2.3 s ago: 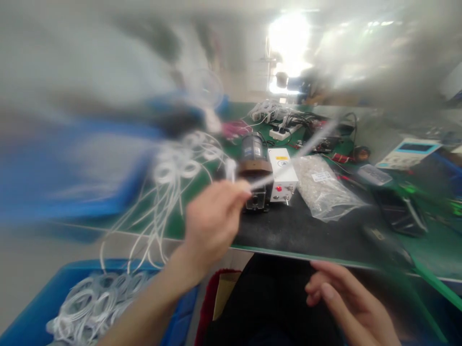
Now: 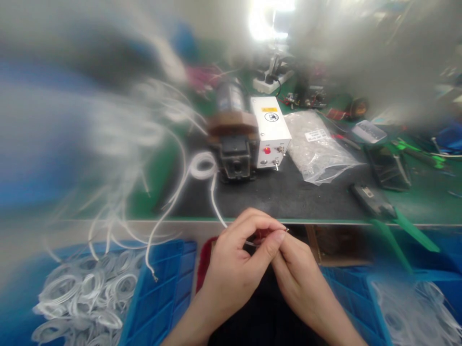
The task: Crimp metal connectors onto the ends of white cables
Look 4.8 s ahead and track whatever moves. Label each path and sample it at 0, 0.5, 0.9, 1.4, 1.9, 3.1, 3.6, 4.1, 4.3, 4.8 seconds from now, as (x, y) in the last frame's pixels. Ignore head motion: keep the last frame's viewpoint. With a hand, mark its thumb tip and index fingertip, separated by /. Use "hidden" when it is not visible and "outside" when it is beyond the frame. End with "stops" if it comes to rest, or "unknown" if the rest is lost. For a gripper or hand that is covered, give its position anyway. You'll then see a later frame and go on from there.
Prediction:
left hand: (278, 233)/(282, 236) (272, 225)/(273, 229) (271, 223)/(279, 224) (269, 232)/(275, 228) (272, 240)/(281, 231) (268, 234)/(276, 225) stops
right hand: (267, 242)/(251, 242) (263, 242)/(252, 249) (263, 240)/(249, 245) (273, 243)/(266, 241) (285, 228)/(283, 228) (290, 233)/(285, 223) (290, 233)/(284, 224) (295, 236)/(283, 223) (296, 237)/(284, 225) (289, 234)/(287, 234)

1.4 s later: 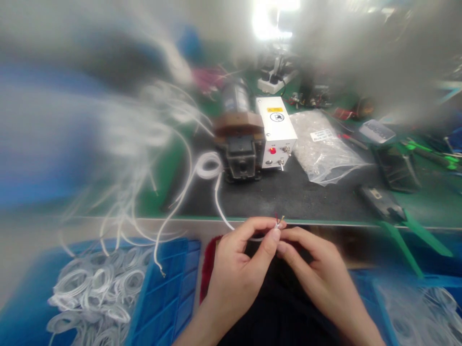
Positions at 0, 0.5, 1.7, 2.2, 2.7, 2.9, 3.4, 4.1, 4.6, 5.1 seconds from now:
right hand: (279, 243)/(271, 241) (291, 228)/(289, 228) (296, 233)/(290, 222) (295, 233)/(290, 224) (300, 236)/(289, 223) (301, 238)/(289, 225) (294, 234)/(293, 234) (283, 230)/(284, 239) (281, 231)/(283, 239) (285, 233)/(288, 242)

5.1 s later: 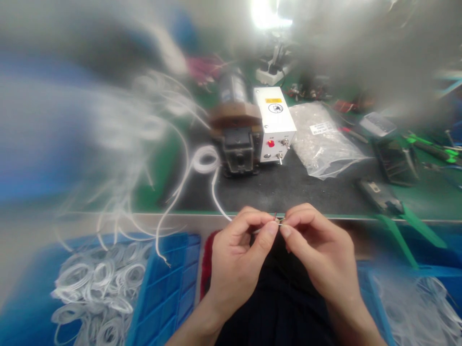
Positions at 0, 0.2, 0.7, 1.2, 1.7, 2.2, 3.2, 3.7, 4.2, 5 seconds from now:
left hand: (273, 223)/(276, 228) (274, 225)/(278, 230) (277, 227)/(280, 232) (278, 227)/(280, 233) (277, 226)/(279, 232) (277, 226)/(278, 235) (276, 228)/(282, 233) (275, 225)/(280, 231) (279, 226)/(282, 233) (287, 228)/(292, 237)
right hand: (283, 227)/(286, 235) (286, 227)/(290, 235) (287, 225)/(292, 233) (287, 223)/(291, 233) (288, 226)/(290, 236) (287, 220)/(289, 231) (288, 221)/(290, 232) (289, 222)/(290, 228) (286, 219)/(289, 229) (296, 219)/(298, 233)

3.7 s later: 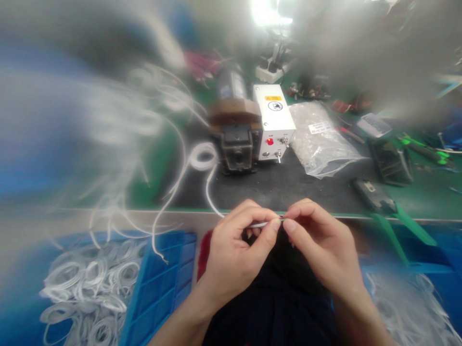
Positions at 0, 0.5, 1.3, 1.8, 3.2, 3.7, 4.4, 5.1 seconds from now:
coiled white cable: (204, 156) (204, 156) (206, 156) (209, 156) (223, 157) (232, 170) (231, 175) (235, 176)
green-handled crimping pliers: (385, 210) (385, 210) (385, 210) (385, 210) (385, 210) (385, 210) (385, 210) (384, 220)
left hand: (273, 223)/(278, 229) (277, 224)/(280, 231) (285, 226)/(290, 235) (301, 229)/(304, 240) (327, 227)/(330, 239) (346, 235)/(349, 248) (341, 224)/(343, 235) (350, 219)/(352, 227)
right hand: (287, 220)/(288, 226) (284, 217)/(287, 227) (294, 217)/(296, 231) (310, 225)/(313, 235) (336, 223)/(337, 235) (362, 231)/(363, 244) (362, 226)/(405, 206) (353, 251)/(346, 235)

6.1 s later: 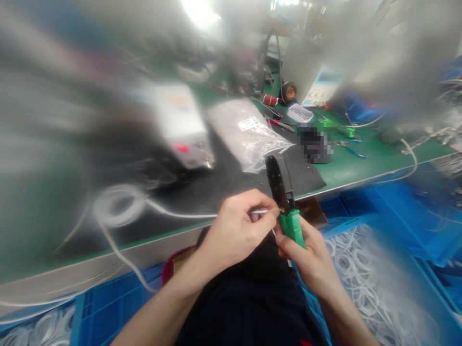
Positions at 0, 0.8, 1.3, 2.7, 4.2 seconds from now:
coiled white cable: (120, 205) (120, 205) (119, 207) (99, 206) (101, 207)
green-handled crimping pliers: (287, 208) (288, 208) (300, 211) (303, 184) (303, 184)
left hand: (273, 212)/(277, 218) (273, 211)/(278, 217) (275, 215)/(277, 223) (251, 213)/(252, 225) (248, 217)/(251, 226)
right hand: (277, 233)/(278, 232) (278, 232)/(277, 230) (288, 231)/(287, 223) (306, 139)/(317, 133) (269, 206)/(264, 207)

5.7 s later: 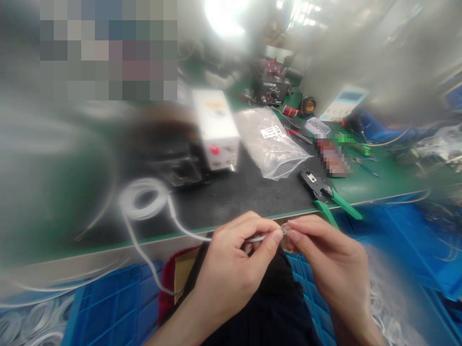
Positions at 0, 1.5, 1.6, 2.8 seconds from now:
coiled white cable: (144, 199) (139, 199) (137, 200) (103, 211)
small clear connector: (285, 230) (281, 240) (276, 237) (176, 208)
left hand: (277, 234)/(284, 244) (278, 244)/(270, 246) (275, 245)/(270, 251) (162, 206)/(169, 201)
right hand: (288, 233)/(287, 232) (283, 242)/(283, 239) (280, 240)/(280, 239) (187, 246)/(190, 255)

